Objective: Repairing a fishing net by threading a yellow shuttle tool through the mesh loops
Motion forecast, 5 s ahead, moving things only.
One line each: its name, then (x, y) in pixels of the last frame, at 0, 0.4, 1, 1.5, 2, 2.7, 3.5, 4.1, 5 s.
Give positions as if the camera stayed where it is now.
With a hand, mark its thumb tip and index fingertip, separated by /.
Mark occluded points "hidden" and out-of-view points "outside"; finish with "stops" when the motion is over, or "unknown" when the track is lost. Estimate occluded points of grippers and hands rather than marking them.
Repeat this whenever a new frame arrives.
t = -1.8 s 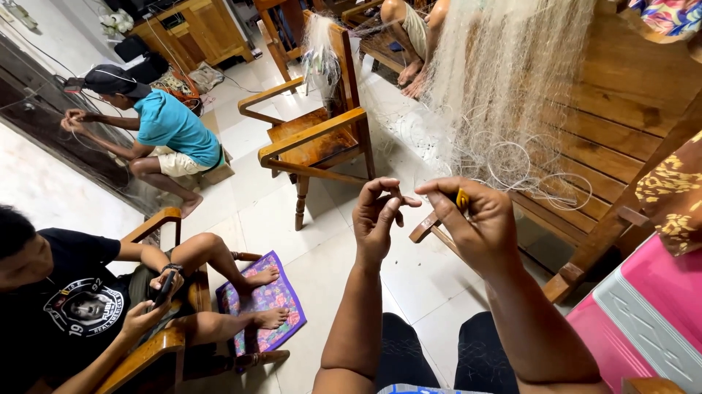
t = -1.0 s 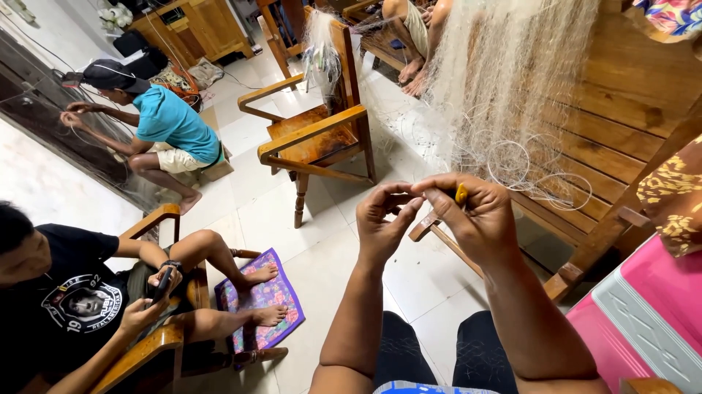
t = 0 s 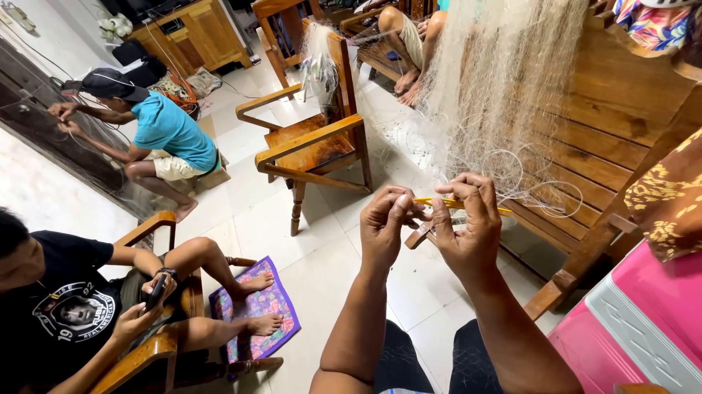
yellow netting shuttle: (458, 205) (433, 204) (353, 296) (412, 295) (573, 148) (538, 174) (403, 261) (499, 228) (475, 209)
left hand: (405, 194)/(423, 208) (411, 199)/(427, 209) (408, 208)/(422, 211) (440, 204)/(442, 203) (501, 219)/(509, 207) (505, 224)/(515, 209) (465, 211)/(483, 212) (455, 197)/(457, 201) (450, 209)/(452, 207)
right hand: (437, 198)/(439, 190) (413, 204)/(415, 202) (337, 341)/(325, 339) (406, 365)/(379, 340) (539, 142)/(515, 161) (493, 181)/(488, 186) (379, 281)/(375, 282) (503, 223)/(497, 218) (444, 213)/(441, 208)

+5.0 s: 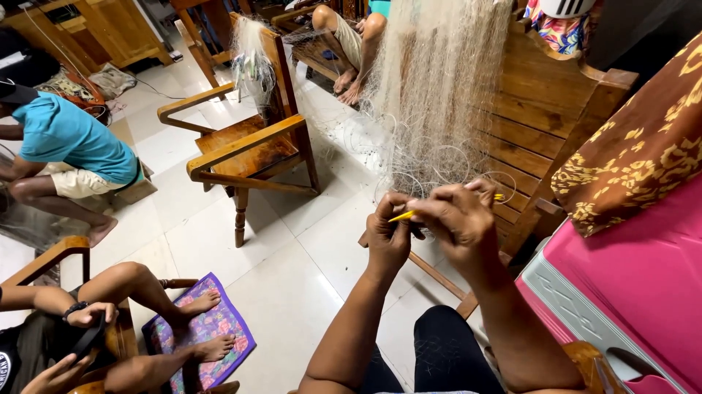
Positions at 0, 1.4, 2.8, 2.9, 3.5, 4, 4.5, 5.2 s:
yellow netting shuttle: (444, 206) (317, 239) (359, 285) (362, 279) (366, 286) (367, 292) (350, 286) (412, 246)
left hand: (414, 207)/(416, 205) (403, 202)/(393, 192) (375, 212)/(394, 189) (376, 214)/(398, 191) (377, 216)/(404, 195) (387, 216)/(401, 190) (416, 213)/(422, 202) (401, 188)/(406, 189)
right hand: (413, 212)/(410, 207) (291, 262)/(293, 267) (345, 324)/(333, 327) (347, 314)/(337, 317) (351, 323)/(343, 325) (354, 331)/(343, 331) (335, 318)/(328, 324) (382, 283)/(372, 274)

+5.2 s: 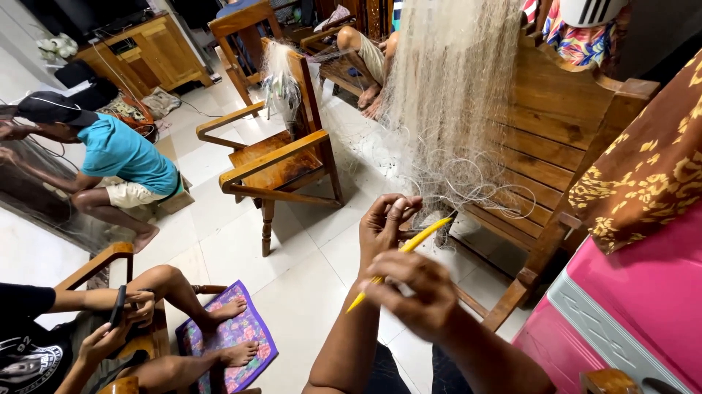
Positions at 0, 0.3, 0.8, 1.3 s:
yellow netting shuttle: (398, 257) (464, 183) (453, 180) (433, 182)
left hand: (402, 202)/(408, 203) (392, 194)/(406, 202) stops
right hand: (368, 292)/(359, 283) (432, 188)/(432, 186) (423, 185)/(420, 184) (415, 188)/(415, 186)

